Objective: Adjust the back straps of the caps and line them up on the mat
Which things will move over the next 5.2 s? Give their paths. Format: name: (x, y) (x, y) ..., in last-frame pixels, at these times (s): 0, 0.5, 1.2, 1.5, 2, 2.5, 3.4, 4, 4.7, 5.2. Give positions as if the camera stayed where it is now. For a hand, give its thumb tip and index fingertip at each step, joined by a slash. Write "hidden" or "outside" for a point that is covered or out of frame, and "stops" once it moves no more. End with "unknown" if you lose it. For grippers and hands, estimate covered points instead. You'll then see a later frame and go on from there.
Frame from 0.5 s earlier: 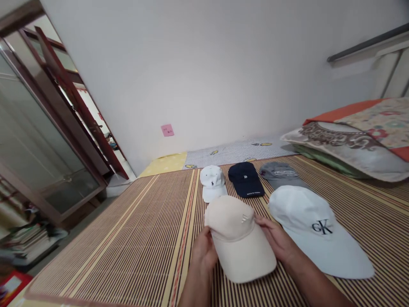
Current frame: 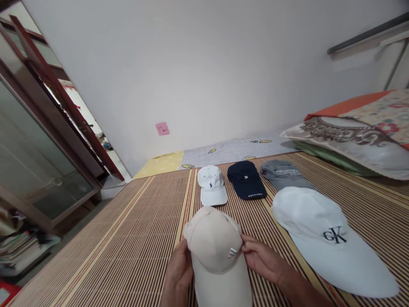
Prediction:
beige Adidas cap: (217, 253) (215, 251) (234, 264) (234, 262) (236, 253) (238, 252) (239, 260) (239, 257) (237, 249) (239, 247)
left hand: (195, 234)/(195, 224) (187, 227)/(188, 218) (204, 238)/(204, 248) (199, 230)/(202, 232) (207, 229)/(207, 223) (209, 230)/(214, 243) (206, 229)/(202, 249) (212, 252)/(215, 232) (210, 232)/(217, 235) (216, 239)/(224, 238)

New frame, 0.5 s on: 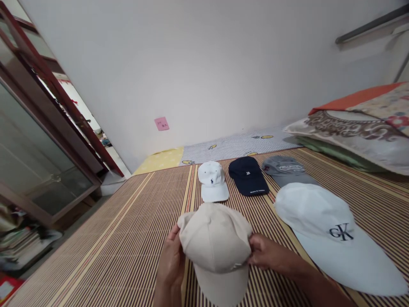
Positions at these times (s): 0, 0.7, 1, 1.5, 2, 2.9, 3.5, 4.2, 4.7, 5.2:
beige Adidas cap: (217, 249) (237, 262) (237, 260) (238, 250) (240, 250) (242, 257) (241, 254) (240, 246) stops
left hand: (188, 224)/(188, 215) (206, 236)/(205, 245) (200, 228)/(204, 229) (208, 226)/(208, 219) (211, 228)/(215, 240) (208, 227)/(204, 247) (214, 250)/(217, 229) (212, 230)/(219, 232) (219, 237)/(227, 236) (217, 257)/(233, 247)

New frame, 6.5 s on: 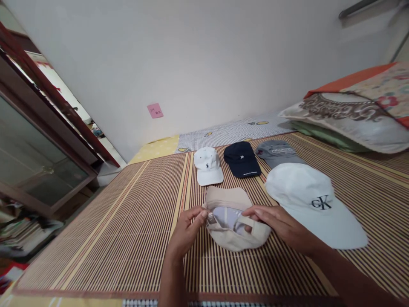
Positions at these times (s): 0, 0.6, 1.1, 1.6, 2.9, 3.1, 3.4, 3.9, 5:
beige Adidas cap: (235, 220) (227, 216) (224, 218) (231, 216) (225, 217) (223, 215) (225, 214) (222, 219) (226, 217)
left hand: (208, 211)/(208, 224) (245, 257)/(240, 243) (235, 254)/(244, 263) (212, 237)/(218, 238) (203, 213)/(205, 213) (199, 210)/(201, 212) (198, 208)/(197, 216) (198, 205)/(199, 213) (201, 207)/(202, 215)
right hand: (256, 207)/(245, 212) (255, 202)/(246, 195) (253, 223)/(239, 219) (258, 218)/(255, 228) (237, 211)/(240, 215) (234, 196)/(236, 201) (235, 194)/(233, 191) (236, 232)/(223, 207) (241, 198)/(231, 187)

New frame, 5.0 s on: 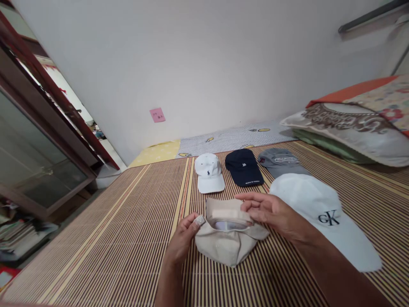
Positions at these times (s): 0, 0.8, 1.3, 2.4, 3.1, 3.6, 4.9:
beige Adidas cap: (228, 231) (221, 233) (228, 232) (227, 246) (228, 253) (231, 255) (236, 253)
left hand: (202, 219)/(202, 227) (197, 213)/(195, 218) (204, 217)/(205, 225) (205, 226)/(209, 232) (210, 228)/(211, 237) (210, 230)/(216, 242) (211, 230)/(213, 245)
right hand: (245, 212)/(234, 198) (233, 219)/(228, 220) (238, 210)/(235, 205) (228, 218)/(229, 224) (222, 230)/(226, 237) (226, 232)/(230, 241) (243, 242)/(237, 240)

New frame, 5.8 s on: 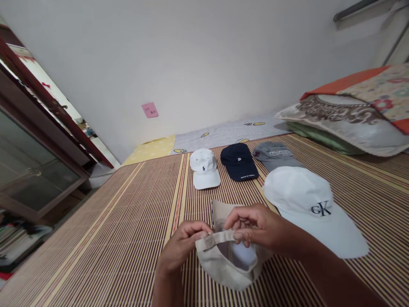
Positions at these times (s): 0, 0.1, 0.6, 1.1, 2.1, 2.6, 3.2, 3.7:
left hand: (208, 232)/(212, 242) (208, 233)/(213, 243) (215, 233)/(213, 247) (203, 224)/(219, 236) (207, 240)/(205, 244) (205, 238)/(205, 239) (205, 243)/(210, 240) (211, 248)/(213, 235)
right hand: (231, 238)/(227, 235) (231, 240)/(228, 238) (227, 245)/(224, 242) (229, 245)/(224, 238) (247, 244)/(246, 239) (247, 235)/(245, 234) (245, 237)/(249, 236) (245, 237)/(249, 237)

